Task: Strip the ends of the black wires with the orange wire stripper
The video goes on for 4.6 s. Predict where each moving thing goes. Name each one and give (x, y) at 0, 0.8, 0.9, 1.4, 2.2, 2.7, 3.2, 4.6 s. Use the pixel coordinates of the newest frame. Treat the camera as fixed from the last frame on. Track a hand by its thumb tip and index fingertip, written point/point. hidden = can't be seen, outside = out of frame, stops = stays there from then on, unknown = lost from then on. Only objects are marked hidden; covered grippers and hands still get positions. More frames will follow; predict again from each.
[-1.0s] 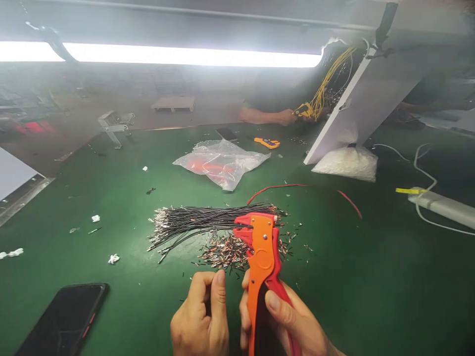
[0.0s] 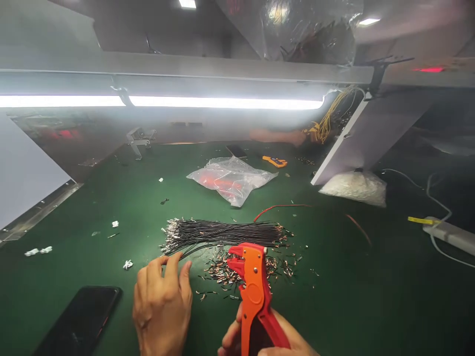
orange wire stripper: (255, 289) (290, 257) (291, 256) (285, 257) (287, 258) (297, 260) (284, 262) hidden
left hand: (185, 261)/(179, 253) (207, 263)/(204, 254) (206, 248)/(204, 251) (221, 229)/(227, 233) (212, 238)/(223, 243) (215, 246)/(231, 251) (222, 265)/(234, 271) (248, 354)/outside
right hand: outside/(238, 325) (291, 308)/(271, 277) (293, 306)/(271, 276) (289, 309)/(266, 279) (290, 307)/(268, 277) (302, 316)/(275, 281) (281, 301)/(267, 271) unknown

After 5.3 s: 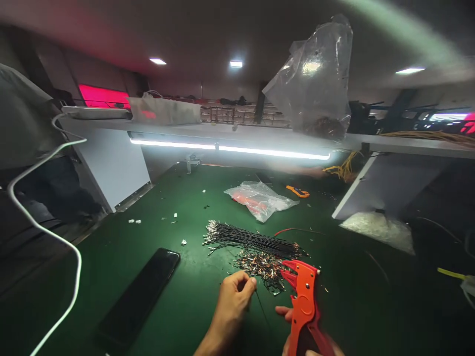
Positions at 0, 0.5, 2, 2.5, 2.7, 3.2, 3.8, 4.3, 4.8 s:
orange wire stripper: hidden (271, 284) (300, 274) (321, 255) (315, 261) (308, 260) (305, 261) (327, 250) (328, 249)
single black wire: (247, 274) hidden (235, 242) (248, 241) (250, 242) (250, 244) (248, 250) (250, 255) (253, 257)
left hand: (260, 273)/(252, 291) (275, 259)/(273, 266) (246, 235)/(242, 239) (261, 243)/(255, 246) (267, 244)/(260, 249) (269, 245)/(264, 248) (277, 251)/(273, 256) (279, 255)/(275, 263) (287, 274)/(287, 276)

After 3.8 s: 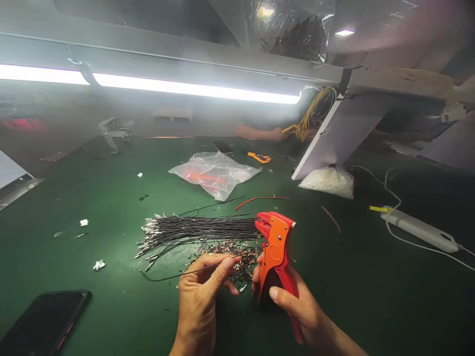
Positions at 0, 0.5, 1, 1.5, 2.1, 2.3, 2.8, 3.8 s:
orange wire stripper: (275, 253) (303, 239) (303, 236) (314, 239) (276, 273) (277, 269) (279, 269) (281, 271)
single black wire: (191, 272) (197, 274) (202, 276) (182, 296) (174, 293) (169, 304) (179, 295) (183, 307)
left hand: (236, 260)/(232, 264) (240, 261)/(237, 270) (254, 287)/(254, 285) (234, 275)/(243, 269) (232, 276)/(241, 270) (234, 282)/(239, 283) (237, 291)/(244, 313) (252, 292)/(256, 277)
right hand: (272, 288)/(261, 266) (315, 281)/(279, 240) (321, 277)/(290, 245) (322, 292)/(289, 250) (298, 344)/(255, 293) (297, 334)/(256, 288) (299, 335)/(257, 287) (299, 331)/(261, 298)

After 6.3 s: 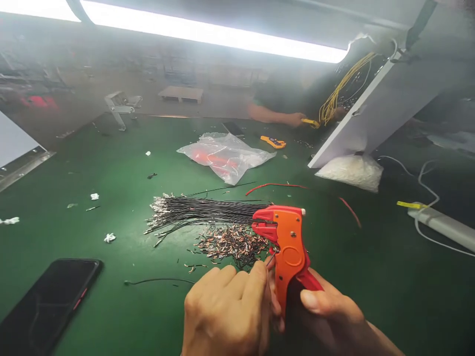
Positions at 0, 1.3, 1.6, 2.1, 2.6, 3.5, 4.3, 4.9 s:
orange wire stripper: (290, 254) (285, 265) (281, 268) (280, 258) (305, 247) (301, 277) (283, 246) (254, 262)
single black wire: (187, 282) (182, 288) (182, 289) (182, 284) (186, 266) (242, 264) (221, 243) (233, 208)
left hand: (256, 277)/(263, 268) (255, 280)/(261, 281) (252, 278)/(258, 293) (250, 276)/(260, 278) (249, 273)/(259, 267) (255, 251)/(251, 267) (237, 246)/(233, 261) (279, 278)/(265, 261)
right hand: (302, 298)/(269, 283) (290, 305)/(272, 304) (285, 302)/(264, 295) (286, 289)/(272, 296) (303, 288)/(274, 261) (316, 333)/(269, 290) (291, 275)/(264, 256) (258, 294)/(254, 249)

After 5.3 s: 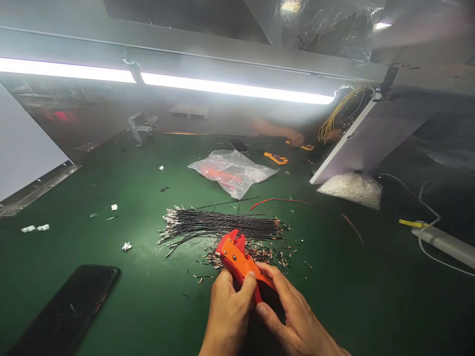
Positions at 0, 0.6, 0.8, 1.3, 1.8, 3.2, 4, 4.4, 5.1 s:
orange wire stripper: (247, 270) (246, 271) (243, 268) (239, 268) (240, 265) (297, 262) (294, 282) (297, 277) (294, 286)
single black wire: (239, 220) (238, 220) (237, 219) (234, 220) (236, 219) (232, 275) (194, 255) (192, 244) (202, 245)
left hand: (254, 269)/(253, 274) (251, 269)/(249, 271) (251, 269)/(250, 272) (249, 270)/(249, 272) (252, 271)/(248, 273) (257, 269)/(247, 268) (216, 255)/(214, 253) (207, 243)/(205, 245) (215, 245)/(213, 252)
right hand: (260, 304)/(255, 267) (262, 294)/(253, 272) (261, 294)/(253, 272) (256, 304)/(252, 273) (257, 310)/(254, 267) (303, 312)/(277, 281) outside/(273, 317) (319, 351)/(278, 315) outside/(281, 333)

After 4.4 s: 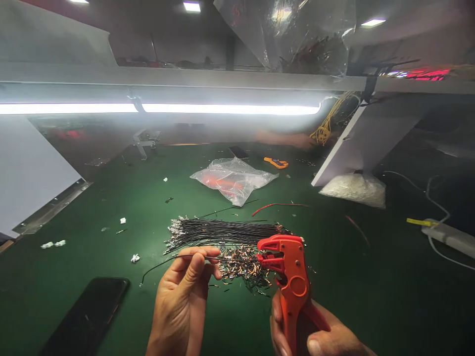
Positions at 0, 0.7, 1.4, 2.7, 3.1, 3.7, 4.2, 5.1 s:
orange wire stripper: (295, 284) (294, 293) (295, 298) (290, 287) (293, 289) (298, 287) (299, 292) (294, 298)
single black wire: (193, 255) (203, 256) (200, 254) (195, 255) (195, 256) (201, 251) (204, 251) (199, 248)
left hand: (206, 254)/(206, 255) (214, 255)/(213, 261) (216, 254)/(214, 261) unknown
right hand: outside/(278, 322) outside/(281, 340) outside/(284, 339) (297, 351)/(283, 331) (299, 354)/(285, 332) (307, 351)/(288, 329) outside/(290, 340) outside/(283, 347)

